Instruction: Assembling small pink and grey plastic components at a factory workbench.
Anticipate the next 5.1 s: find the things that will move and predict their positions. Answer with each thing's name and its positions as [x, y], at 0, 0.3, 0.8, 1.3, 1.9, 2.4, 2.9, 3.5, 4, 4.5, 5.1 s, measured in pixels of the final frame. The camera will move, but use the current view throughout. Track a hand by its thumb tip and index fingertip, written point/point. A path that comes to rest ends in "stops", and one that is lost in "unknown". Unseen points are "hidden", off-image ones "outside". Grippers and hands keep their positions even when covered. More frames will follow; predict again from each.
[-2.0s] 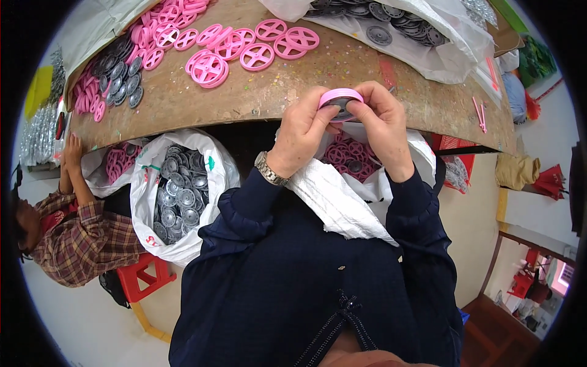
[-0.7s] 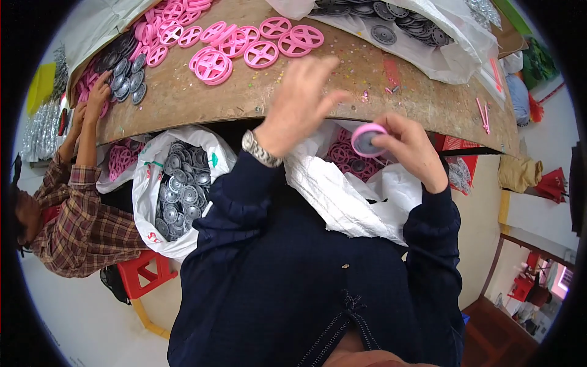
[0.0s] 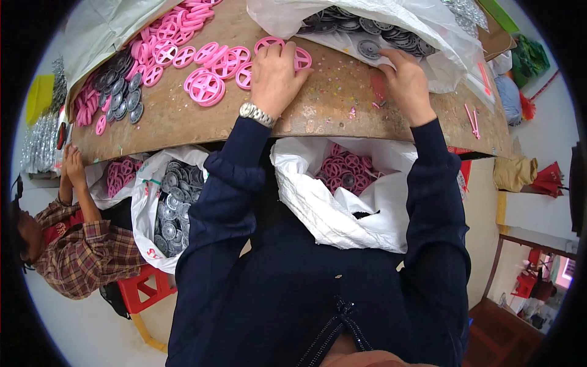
pink spoked plastic wheel: [297, 59] [304, 80] [305, 92] [322, 104] [330, 112] [335, 120] [338, 115] [353, 146] hidden hidden hidden
grey plastic hub disc: [370, 50] [368, 49] [369, 46] [329, 104] [330, 114] [334, 122] [338, 116] [353, 149] hidden hidden hidden
pink spoked plastic wheel: [284, 66] [284, 66] [284, 66] [284, 66] [284, 66] [284, 66] [284, 66] [284, 66] [288, 65] [330, 95] [310, 86]
left hand: [309, 69]/[292, 48] [315, 96]/[293, 56] [319, 110]/[291, 64] [331, 124]/[320, 72] [326, 123]/[322, 93] [326, 118]/[328, 105] [334, 129]/[330, 96] [326, 119]/[323, 91] [298, 76]/[284, 55] [327, 111]/[328, 77] [302, 87]/[306, 78]
right hand: [384, 63]/[384, 51] [373, 56]/[374, 44] [371, 46]/[377, 49] [336, 102]/[327, 96] [337, 115]/[334, 107] [339, 120]/[339, 115] [341, 119]/[341, 106] [355, 146]/[352, 138] [356, 165]/[354, 152] [340, 90]/[336, 81] [361, 47]/[368, 33]

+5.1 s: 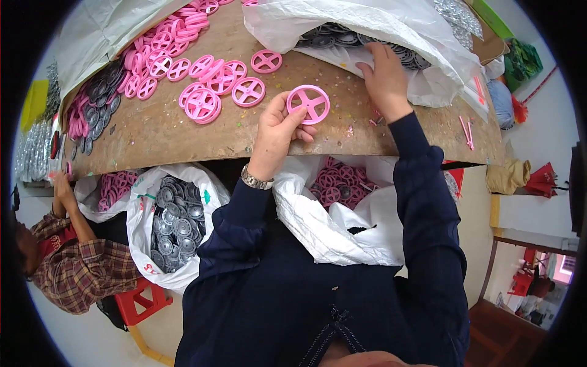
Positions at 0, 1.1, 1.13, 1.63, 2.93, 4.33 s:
pink spoked plastic wheel: [308, 105] [321, 109] [323, 109] [335, 125] [351, 151] hidden
grey plastic hub disc: hidden [333, 108] [331, 109] [335, 129] [350, 152] hidden
pink spoked plastic wheel: [249, 92] [249, 92] [249, 92] [249, 92] [249, 92] [261, 89]
left hand: [301, 107]/[304, 96] [316, 113]/[317, 101] [318, 115]/[319, 102] [328, 131]/[330, 115] [330, 154]/[330, 124] [261, 99]/[255, 97]
right hand: [358, 63]/[366, 48] [344, 104]/[346, 102] [343, 107]/[345, 104] [342, 125]/[338, 116] [355, 148]/[351, 139] [342, 62]/[341, 52]

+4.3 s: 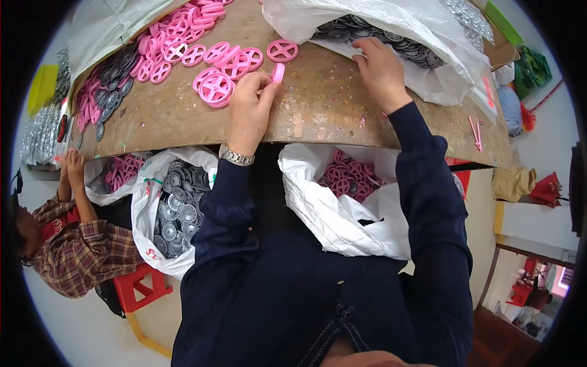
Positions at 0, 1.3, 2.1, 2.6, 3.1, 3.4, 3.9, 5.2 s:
pink spoked plastic wheel: [277, 75] [320, 99] [330, 117] [334, 112] [353, 132] [370, 187] hidden hidden
grey plastic hub disc: hidden [327, 98] [330, 121] [334, 113] [352, 133] [370, 191] hidden hidden
pink spoked plastic wheel: [283, 50] [283, 50] [283, 50] [283, 50] [283, 50] [283, 50] [286, 56] [318, 95]
left hand: [275, 86]/[269, 83] [298, 93]/[306, 95] [322, 114]/[324, 108] [329, 120]/[329, 98] [335, 122]/[334, 98] [303, 68]/[294, 51] [295, 60]/[283, 47] [295, 79]/[320, 82]
right hand: [357, 55]/[355, 45] [339, 91]/[337, 90] [337, 113]/[335, 106] [339, 115]/[337, 103] [360, 137]/[358, 122] [381, 183]/[379, 170] [379, 97]/[378, 90] [362, 77]/[363, 80]

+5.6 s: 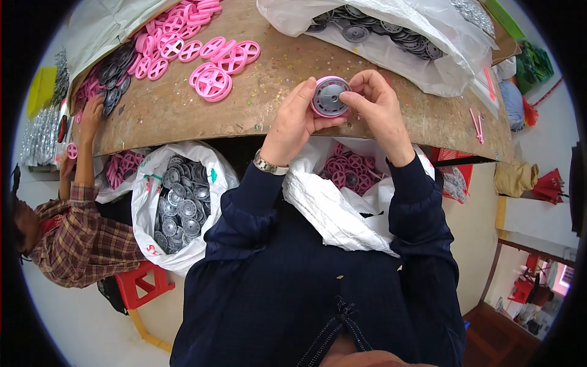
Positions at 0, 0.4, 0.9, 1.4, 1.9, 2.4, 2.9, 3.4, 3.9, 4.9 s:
pink spoked plastic wheel: [330, 97] [333, 101] [336, 110] [341, 119] [369, 173] hidden hidden hidden hidden hidden
grey plastic hub disc: [332, 97] [334, 105] [336, 112] [342, 121] [371, 174] hidden hidden hidden hidden hidden
pink spoked plastic wheel: [212, 83] [212, 83] [212, 83] [212, 83] [212, 83] [223, 75] [293, 79] [294, 80] [308, 87] [309, 97]
grey plastic hub disc: [356, 32] [356, 32] [356, 32] [356, 32] [356, 32] [356, 32] [356, 32] [357, 37] [329, 73] [310, 98]
left hand: [310, 80]/[336, 85] [329, 98]/[334, 98] [329, 101]/[332, 106] [338, 125]/[339, 112] [245, 75]/[207, 54] [239, 76]/[208, 55] [271, 70]/[299, 69] [267, 69]/[303, 71] [279, 71]/[318, 77] [310, 95]/[321, 88]
right hand: [343, 92]/[349, 88] [345, 104]/[343, 90] [345, 109]/[344, 102] [347, 110]/[344, 111] [377, 171]/[378, 163] [374, 113]/[370, 104] [362, 29]/[377, 26] [366, 38]/[370, 37] [348, 81]/[349, 77] [334, 106]/[330, 91]

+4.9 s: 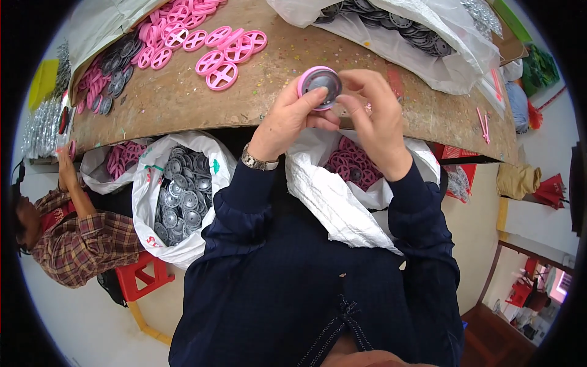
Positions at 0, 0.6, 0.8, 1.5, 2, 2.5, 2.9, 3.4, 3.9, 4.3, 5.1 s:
pink spoked plastic wheel: [318, 88] [338, 101] [342, 104] [338, 108] [349, 112] [361, 143] hidden hidden hidden hidden hidden
grey plastic hub disc: [321, 89] [339, 107] [343, 110] [339, 112] [350, 119] [361, 147] hidden hidden hidden hidden hidden
pink spoked plastic wheel: [231, 39] [231, 39] [231, 39] [231, 39] [231, 39] [231, 39] [233, 35] [253, 36] [326, 81] [312, 79] [312, 75]
left hand: [319, 87]/[329, 80] [338, 104]/[340, 97] [339, 105]/[341, 100] [329, 94]/[328, 100] [347, 123]/[348, 100] [327, 108]/[324, 83] [232, 46]/[225, 34] [241, 46]/[243, 47] [306, 75]/[316, 74] [305, 77]/[310, 75] [304, 74]/[310, 73]
right hand: [343, 99]/[339, 83] [348, 101]/[344, 93] [352, 100]/[349, 96] [345, 110]/[341, 99] [350, 110]/[348, 105] [365, 141]/[364, 136] [373, 174]/[374, 159] [356, 142]/[350, 129] [335, 75]/[333, 70] [342, 34]/[345, 31] [374, 20]/[372, 23]

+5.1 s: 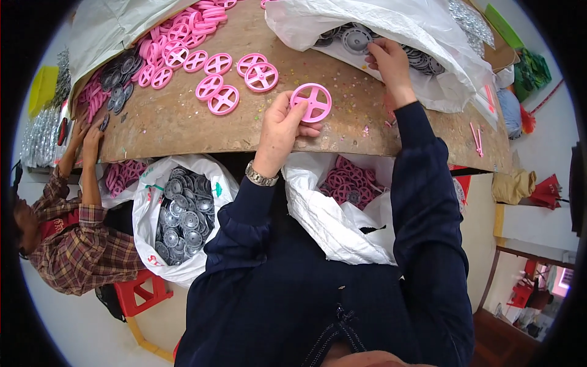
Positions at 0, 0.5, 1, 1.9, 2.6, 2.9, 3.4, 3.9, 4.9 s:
pink spoked plastic wheel: [311, 103] [320, 105] [323, 117] [335, 134] [360, 169] hidden hidden hidden hidden
grey plastic hub disc: [357, 40] [328, 101] [324, 115] [333, 133] [360, 170] hidden hidden hidden hidden
pink spoked plastic wheel: [261, 76] [261, 76] [261, 76] [261, 76] [261, 76] [260, 75] [306, 100] [293, 96] [317, 108]
left hand: [303, 101]/[308, 99] [315, 104]/[318, 99] [316, 117]/[321, 105] [329, 121]/[330, 123] [328, 107]/[309, 84] [280, 83]/[260, 61] [319, 110]/[299, 85] [300, 104]/[292, 83] [286, 92]/[321, 95]
right hand: [369, 42]/[367, 45] [345, 97]/[345, 98] [341, 114]/[338, 105] [341, 129]/[339, 122] [367, 169]/[366, 157] [382, 177]/[384, 167] [342, 44]/[343, 40] [331, 29]/[337, 31] [337, 125]/[335, 118]

